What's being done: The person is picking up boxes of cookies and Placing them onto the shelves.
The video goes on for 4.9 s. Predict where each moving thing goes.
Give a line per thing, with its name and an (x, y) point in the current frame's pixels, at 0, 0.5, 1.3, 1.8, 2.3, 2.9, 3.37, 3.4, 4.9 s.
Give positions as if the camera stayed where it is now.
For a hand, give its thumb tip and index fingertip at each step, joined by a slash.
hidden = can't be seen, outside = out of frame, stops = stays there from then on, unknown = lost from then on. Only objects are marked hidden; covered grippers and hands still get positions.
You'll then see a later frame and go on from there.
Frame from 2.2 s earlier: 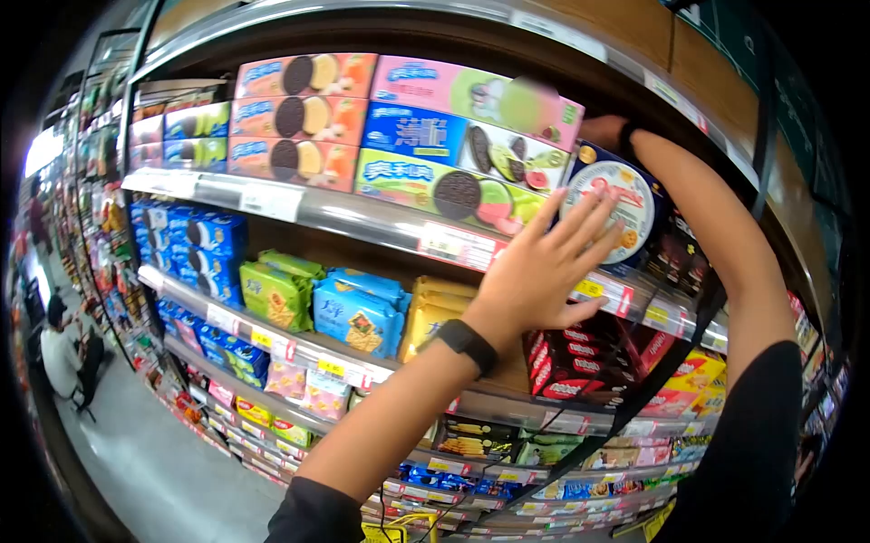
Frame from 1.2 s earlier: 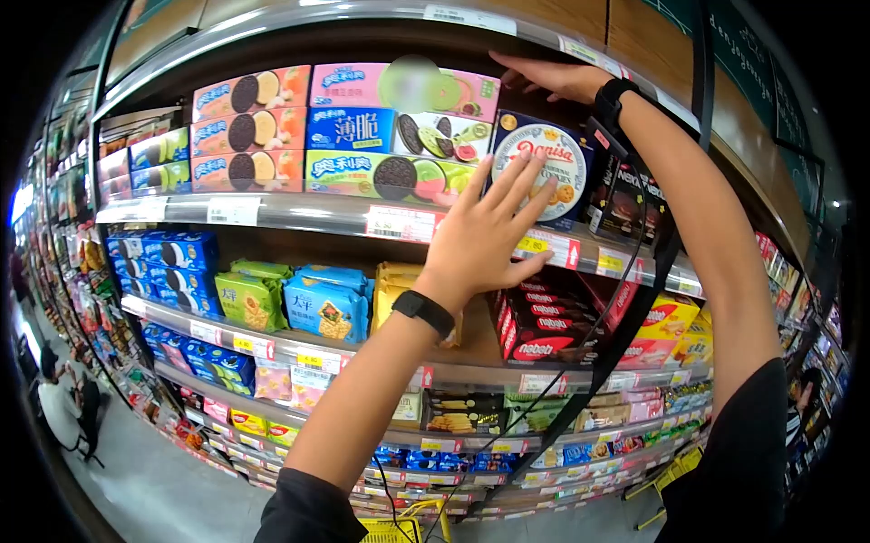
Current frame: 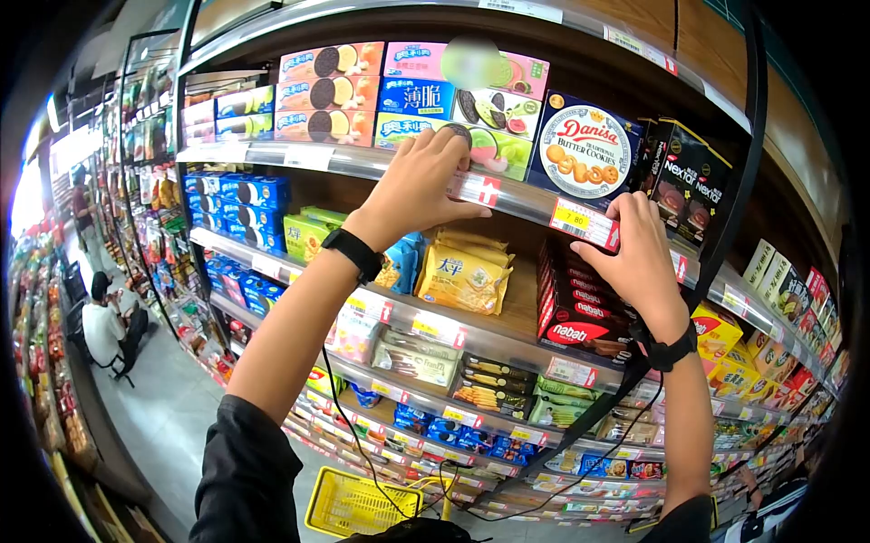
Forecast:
yellow 7.80 price tag: (585, 224) (585, 224) hidden hidden hidden (586, 219) (588, 213) (587, 214) (604, 204)
white price tag with red arrow: (469, 187) (469, 187) (470, 185) (461, 185) (450, 181) (434, 178) stops
left hand: (486, 202)/(462, 159) (479, 204)/(456, 163) (471, 192)/(462, 161) (451, 191)/(443, 158) (425, 188)/(428, 157) (552, 219)/(557, 187) (567, 201)/(567, 184) (568, 197)/(567, 183) (559, 174)/(557, 173)
right hand: (583, 242)/(617, 214) (588, 248)/(616, 218) (489, 169)/(497, 166) (470, 164)/(484, 165) (468, 171)/(479, 167) (582, 226)/(601, 209) (590, 208)/(594, 200) (590, 208)/(593, 199) (624, 216)/(624, 202)

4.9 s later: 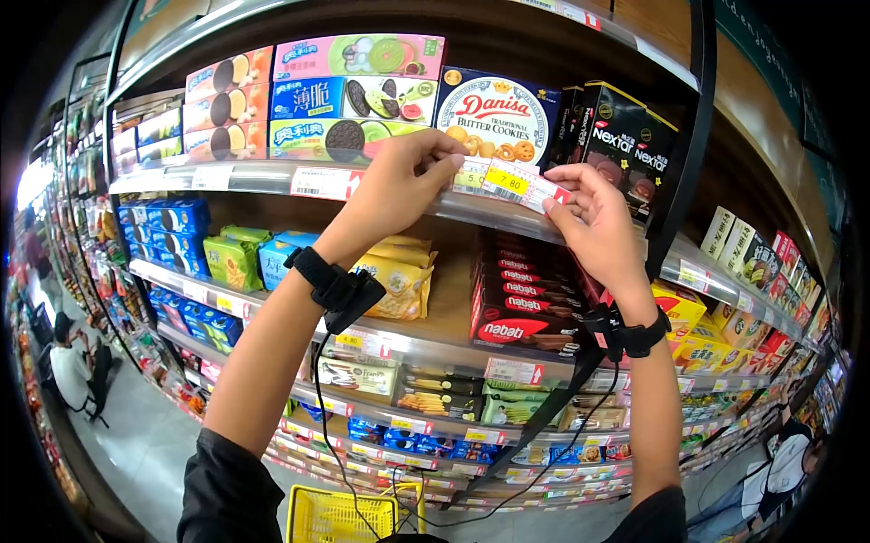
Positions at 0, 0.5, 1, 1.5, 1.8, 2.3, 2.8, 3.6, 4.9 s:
white 5.00 price tag: (483, 174) (490, 172) (502, 172) (488, 174) (489, 170) (491, 167) (492, 168) (482, 181) hidden
left hand: (460, 159)/(460, 159) (458, 150)/(459, 155) (457, 150)/(458, 153) (460, 151)/(461, 155) (468, 172)/(463, 153) (468, 176)/(462, 154) (466, 173)/(464, 155) (446, 139)/(451, 139) (468, 179)/(465, 172)
right hand: (545, 197)/(544, 181) (550, 196)/(547, 184) (550, 199)/(546, 184) (549, 202)/(549, 183) (537, 202)/(547, 170) (536, 204)/(548, 180) (540, 204)/(548, 184) (539, 203)/(548, 186) (525, 228)/(547, 186)

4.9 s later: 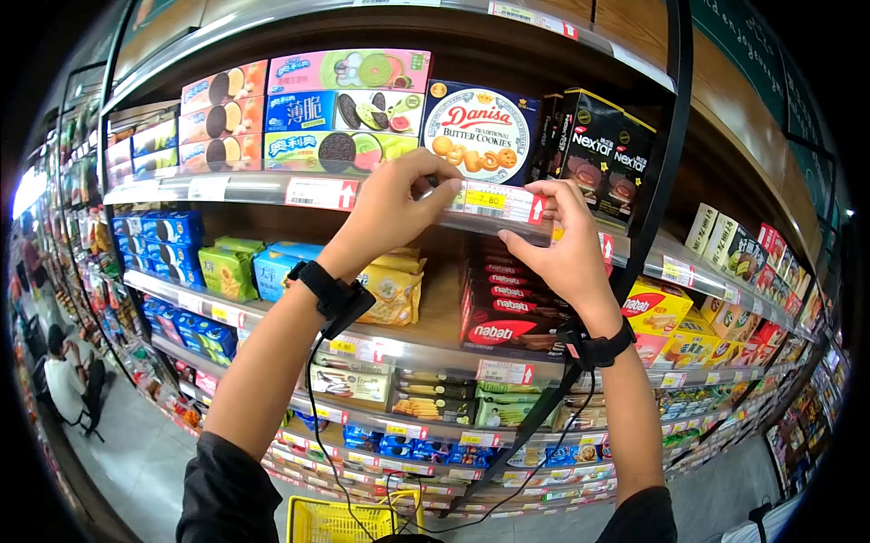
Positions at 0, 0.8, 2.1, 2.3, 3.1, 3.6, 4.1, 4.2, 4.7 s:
yellow 7.80 price tag: (500, 202) (487, 209) (482, 211) (479, 213) (471, 212) (468, 210) (451, 210) stops
left hand: (457, 186)/(454, 179) (461, 229)/(470, 187) (457, 228)/(468, 190) (455, 229)/(466, 191) (457, 227)/(462, 191) (455, 227)/(461, 195) (599, 221)/(597, 152) (620, 208)/(622, 139) (607, 206)/(608, 143)
right hand: (511, 231)/(531, 190) (482, 252)/(514, 184) (490, 253)/(521, 195) (497, 251)/(523, 199) (471, 247)/(496, 194) (536, 247)/(564, 210) (686, 144)/(659, 160) (659, 134)/(629, 157) (602, 141)/(583, 155)

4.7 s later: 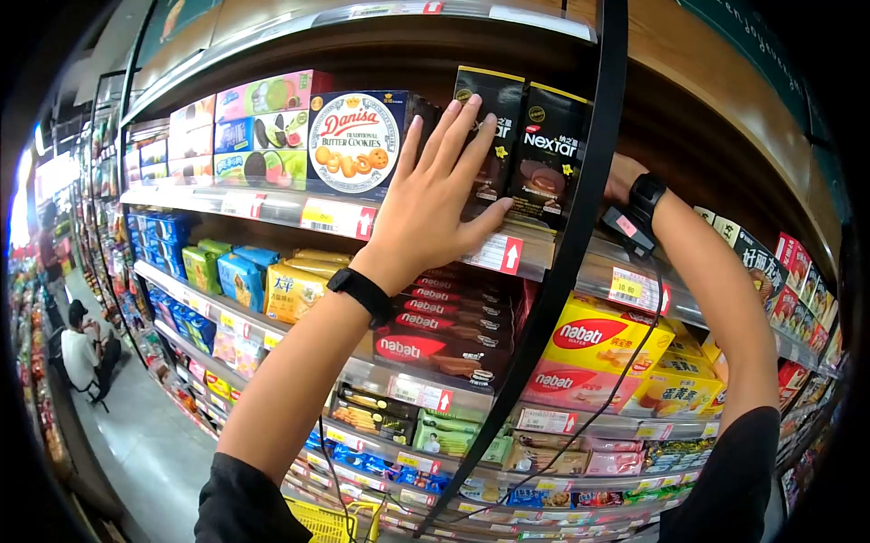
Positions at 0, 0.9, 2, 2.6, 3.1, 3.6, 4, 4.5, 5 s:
black Nextar cookie box: (489, 133) (489, 133) (489, 133) (489, 133) (454, 131) (237, 209) (266, 527) outside (297, 539)
black Nextar cookie box: (549, 153) (549, 153) (549, 153) (549, 153) (540, 153) (635, 213) (343, 520) outside (324, 542)
left hand: (503, 198)/(489, 117) (491, 189)/(494, 119) (480, 182)/(477, 116) (486, 129)/(471, 49) (448, 115)/(450, 38) (163, 294)/(140, 164) (249, 498)/(244, 488) outside (300, 539)/outside
right hand: (542, 131)/(525, 150) (556, 150)/(539, 162) (563, 79)/(526, 105) (645, 77)/(645, 84) (550, 128)/(569, 68) (679, 159)/(728, 98) (341, 502)/(354, 483) (325, 534)/(330, 538) (325, 535)/(323, 541)

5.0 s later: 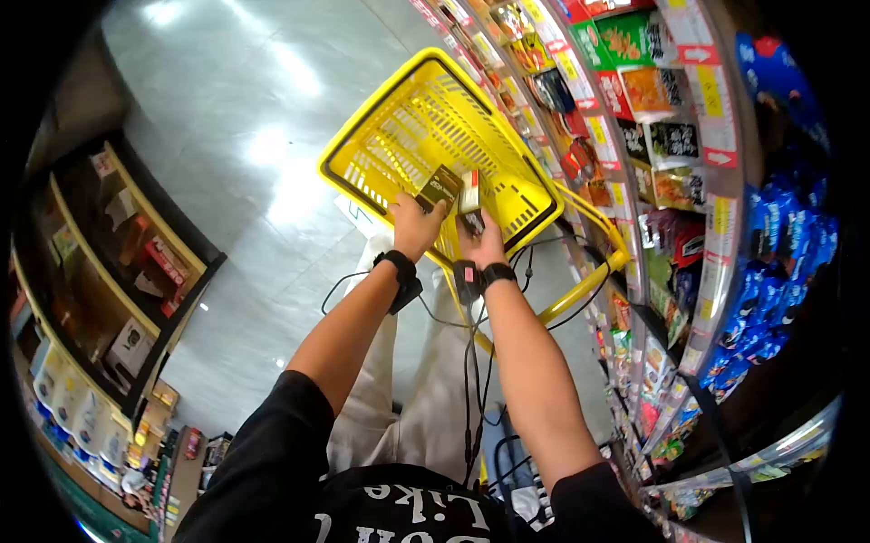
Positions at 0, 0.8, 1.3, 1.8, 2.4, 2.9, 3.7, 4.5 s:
black Nextar cookie box: (435, 193) (460, 196) (460, 196) (460, 196) hidden hidden hidden hidden
black Nextar cookie box: (470, 201) (507, 173) stops
left hand: (441, 195)/(412, 188) (412, 230)/(412, 210) (438, 348)/(432, 325) (595, 473)/(614, 445) outside unknown
right hand: (485, 193)/(470, 197) (514, 332)/(527, 326) (497, 428)/(509, 419) (592, 464)/(601, 441) unknown

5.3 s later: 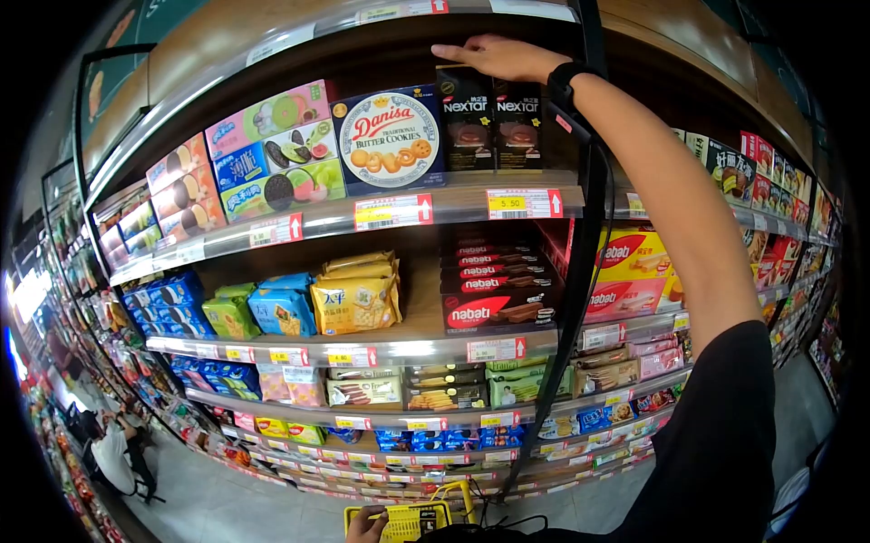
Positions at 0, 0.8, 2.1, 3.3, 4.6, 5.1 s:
black Nextar cookie box: hidden hidden hidden hidden outside (358, 523)
black Nextar cookie box: (424, 518) (424, 518) (424, 518) (424, 518) (419, 527) (400, 503)
left hand: (383, 512)/(382, 507) (388, 516)/(385, 510) (405, 521)/(398, 513) (400, 532)/(391, 525) outside/(400, 537) (349, 520)/(349, 516)
right hand: (442, 53)/(472, 47) (507, 109)/(503, 74) (516, 219)/(526, 182) (416, 222)/(418, 189) (432, 530)/(430, 519) (412, 502)/(413, 491)

